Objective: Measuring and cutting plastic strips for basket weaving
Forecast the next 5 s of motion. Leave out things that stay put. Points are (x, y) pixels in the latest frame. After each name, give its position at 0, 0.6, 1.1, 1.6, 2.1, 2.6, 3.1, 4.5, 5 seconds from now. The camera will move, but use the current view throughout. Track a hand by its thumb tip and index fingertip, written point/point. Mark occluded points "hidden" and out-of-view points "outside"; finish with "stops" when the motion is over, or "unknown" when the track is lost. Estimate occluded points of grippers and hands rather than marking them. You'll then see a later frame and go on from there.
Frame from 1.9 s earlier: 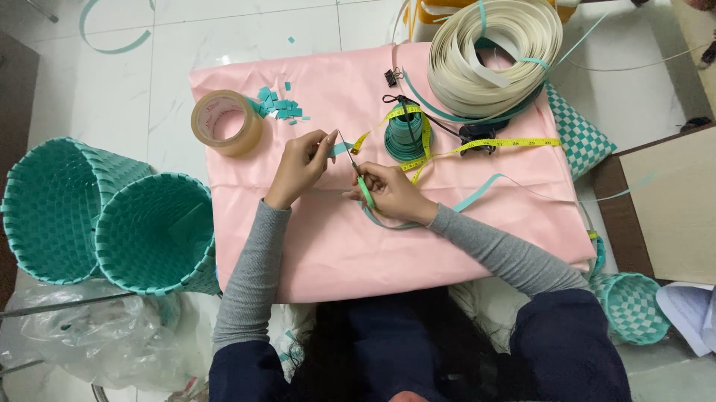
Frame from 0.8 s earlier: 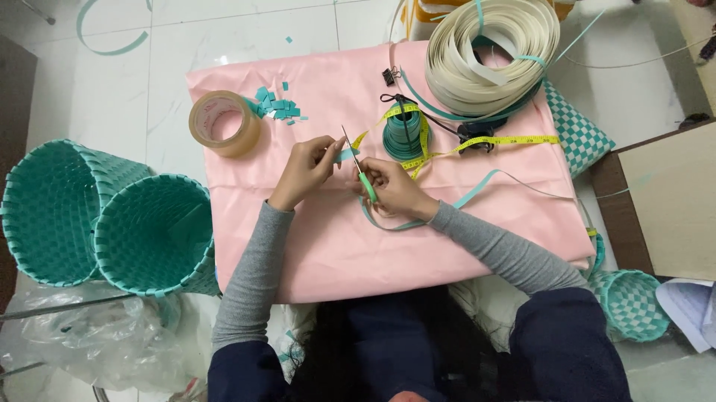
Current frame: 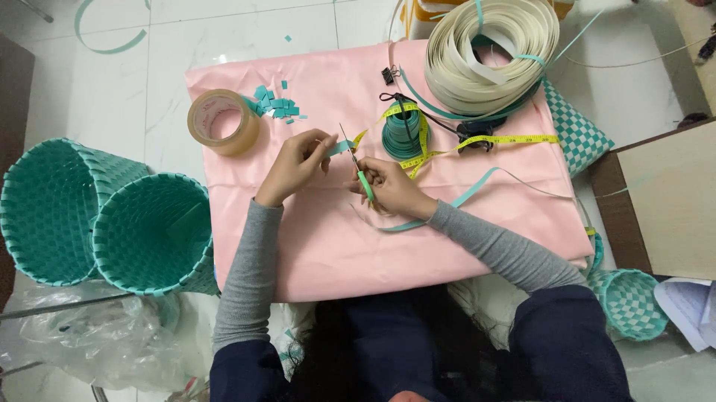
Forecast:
green-handled scissors: (358, 168) (359, 166) (362, 164) (370, 166) (352, 163) (361, 166) (326, 148) (300, 143) (296, 142)
long teal plastic strip: (465, 198) (465, 198) (465, 198) (465, 198) (407, 228) (407, 228) (409, 227) (484, 200) (388, 177)
yellow measuring tape: (425, 156) (425, 156) (425, 156) (425, 156) (425, 156) (425, 156) (425, 156) (425, 156) (405, 171)
teal strip coil tied with black cord: (403, 133) (403, 133) (403, 133) (403, 133) (403, 133) (403, 133) (403, 133) (403, 133) (408, 116)
left hand: (330, 139)/(336, 149) (328, 149)/(337, 156) (324, 143)/(334, 145) (312, 151)/(326, 135) (323, 185)/(337, 196) (338, 149)/(298, 84) (328, 132)/(331, 143) (285, 113)/(295, 95) (333, 133)/(344, 122)
right hand: (348, 186)/(355, 177) (351, 179)/(356, 175) (349, 182)/(352, 169) (351, 183)/(369, 152) (353, 187)/(360, 155) (354, 183)/(366, 163) (363, 171)/(358, 155) (369, 168)/(367, 149) (399, 122)/(388, 107)

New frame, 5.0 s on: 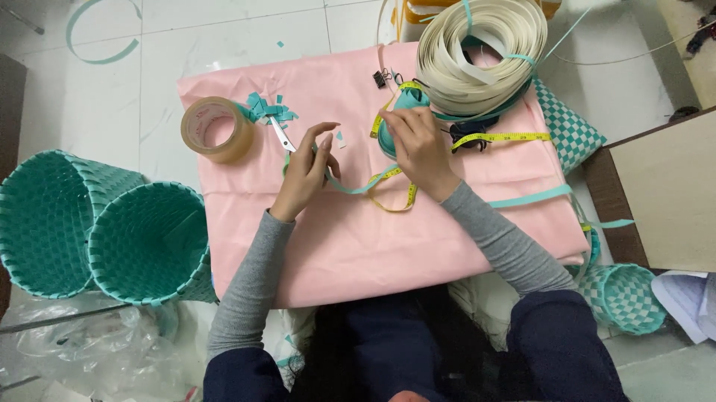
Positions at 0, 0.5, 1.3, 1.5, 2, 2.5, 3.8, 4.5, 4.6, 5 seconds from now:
long teal plastic strip: (380, 180) (392, 183) (397, 180) (397, 180) (407, 184) (412, 190) (355, 173) (356, 168) stops
yellow measuring tape: (394, 173) (398, 170) (406, 169) (412, 167) (414, 165) (411, 163) (375, 171) (372, 170) (356, 162) (357, 164)
left hand: (325, 138)/(335, 126) (333, 144)/(337, 130) (334, 146)/(341, 135) (335, 146)/(341, 134) (333, 145)/(343, 135) (345, 156)/(353, 154) (345, 153)/(350, 137) (335, 147)/(330, 139) (337, 149)/(330, 139) (332, 145)/(327, 140)
right hand: (389, 125)/(377, 110) (402, 105)/(404, 94) (428, 102)/(425, 95) (415, 105)/(422, 97) (422, 97)/(426, 90) (431, 103)/(433, 97) (364, 179)/(363, 167) (355, 176)/(367, 166) (362, 169)/(366, 168) (361, 173)/(356, 145)

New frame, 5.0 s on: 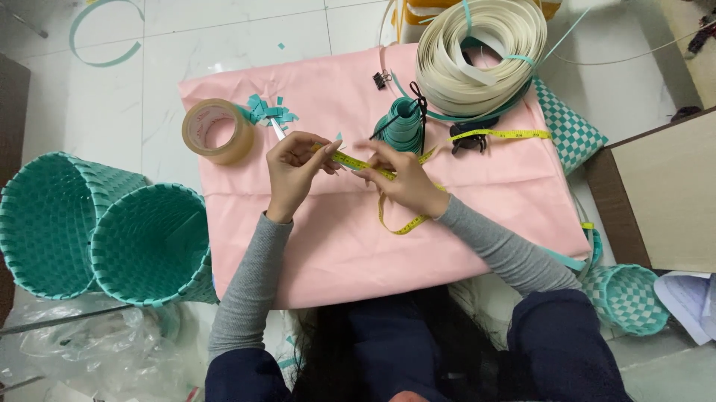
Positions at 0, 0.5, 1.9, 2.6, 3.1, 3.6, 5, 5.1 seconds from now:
long teal plastic strip: (350, 168) (350, 164) (567, 264) (561, 262) (333, 150) (345, 135) (349, 167) (348, 167)
yellow measuring tape: (356, 164) (357, 163) (357, 164) (353, 164) (338, 149) (332, 140) (348, 160) (347, 162)
left hand: (332, 146)/(326, 141) (315, 136)/(308, 135) (346, 153)/(341, 149) (330, 143)/(323, 141) (291, 124)/(283, 125) (258, 116)/(253, 119) (323, 142)/(316, 139) (324, 141)/(315, 139)
right hand: (360, 174)/(355, 146) (361, 176)/(361, 158) (369, 167)/(367, 173) (368, 175)/(362, 169) (367, 164)/(378, 159) (373, 150)/(396, 154) (366, 161)/(369, 163) (365, 166)/(368, 170)

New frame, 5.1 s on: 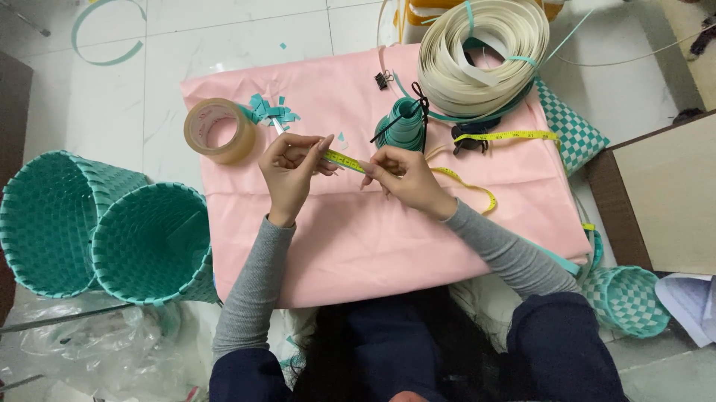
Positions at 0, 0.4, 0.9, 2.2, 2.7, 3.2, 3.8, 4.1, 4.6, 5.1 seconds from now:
long teal plastic strip: (349, 166) (347, 165) (346, 157) (347, 148) (347, 149) (348, 153) (559, 261) (556, 257) (394, 175) (526, 228)
yellow measuring tape: (348, 162) (348, 161) (347, 154) (347, 153) (347, 154) (350, 156) (355, 158) (366, 167) (364, 171) (356, 160)
left hand: (325, 141)/(316, 139) (318, 138)/(310, 137) (321, 139)/(318, 131) (318, 134)/(311, 128) (313, 136)/(308, 129) (315, 136)/(308, 130) (328, 135)/(312, 116) (358, 153)/(361, 147) (352, 157)/(342, 160) (329, 143)/(324, 153)
right hand: (366, 166)/(369, 170) (370, 164)/(370, 158) (372, 162)/(366, 157) (372, 162)/(367, 151) (377, 159)/(370, 157) (378, 159)/(371, 161) (378, 161)/(372, 162) (374, 166)/(368, 166) (379, 179)/(367, 165) (383, 166)/(378, 164)

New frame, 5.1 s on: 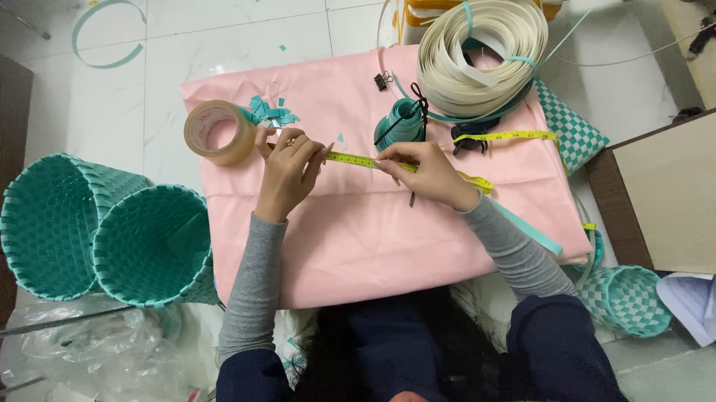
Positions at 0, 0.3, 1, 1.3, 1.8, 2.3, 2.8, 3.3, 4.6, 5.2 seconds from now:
long teal plastic strip: (526, 228) (527, 228) (542, 238) (543, 238) (541, 237) (521, 226) (518, 225) (508, 191) (508, 184) (497, 187)
yellow measuring tape: (355, 161) (354, 161) (352, 171) (353, 171) (353, 167) (393, 179) (364, 173) (354, 168) (356, 171) (391, 181)
left hand: (327, 144)/(323, 154) (326, 144)/(328, 153) (323, 153)/(320, 166) (322, 153)/(319, 167) (326, 150)/(325, 159) (367, 161)/(356, 169) (354, 159)/(343, 170) (332, 149)/(320, 161) (333, 154)/(325, 163) (359, 177)/(358, 173)
right hand: (382, 167)/(377, 164) (381, 166)/(375, 165) (385, 179)/(376, 174) (386, 180)/(375, 173) (387, 175)/(376, 169) (374, 181)/(366, 176) (373, 181)/(365, 174) (383, 172)/(372, 173) (381, 179)/(373, 181) (370, 185)/(361, 184)

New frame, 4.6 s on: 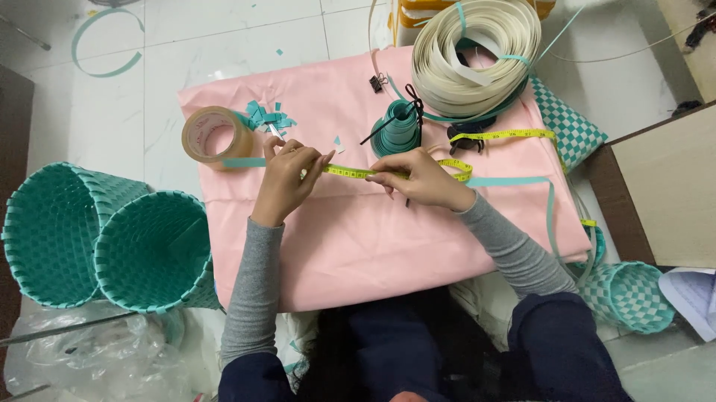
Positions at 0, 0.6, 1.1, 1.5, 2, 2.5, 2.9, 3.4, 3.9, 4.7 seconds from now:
long teal plastic strip: (501, 181) (491, 184) (495, 193) (475, 165) (475, 166) (469, 171) (459, 176) (352, 170) (361, 157) (359, 152)
yellow measuring tape: (350, 172) (386, 181) (364, 179) (350, 168) (349, 169) (348, 167) (364, 177) (355, 168) (361, 154) (376, 148)
left hand: (327, 155)/(319, 164) (354, 178)/(353, 174) (347, 171)/(339, 179) (316, 159)/(311, 170) (314, 159)/(310, 172) (312, 152)/(316, 144) (359, 166)/(353, 171) (336, 157)/(323, 167) (313, 145)/(304, 159) (307, 141)/(300, 157)
right hand: (375, 179)/(367, 181) (365, 186)/(356, 184) (371, 186)/(365, 185) (382, 167)/(377, 177) (381, 166)/(379, 179) (378, 169)/(373, 178) (368, 175)/(367, 185) (381, 171)/(378, 176) (398, 153)/(399, 148) (430, 112)/(436, 118)

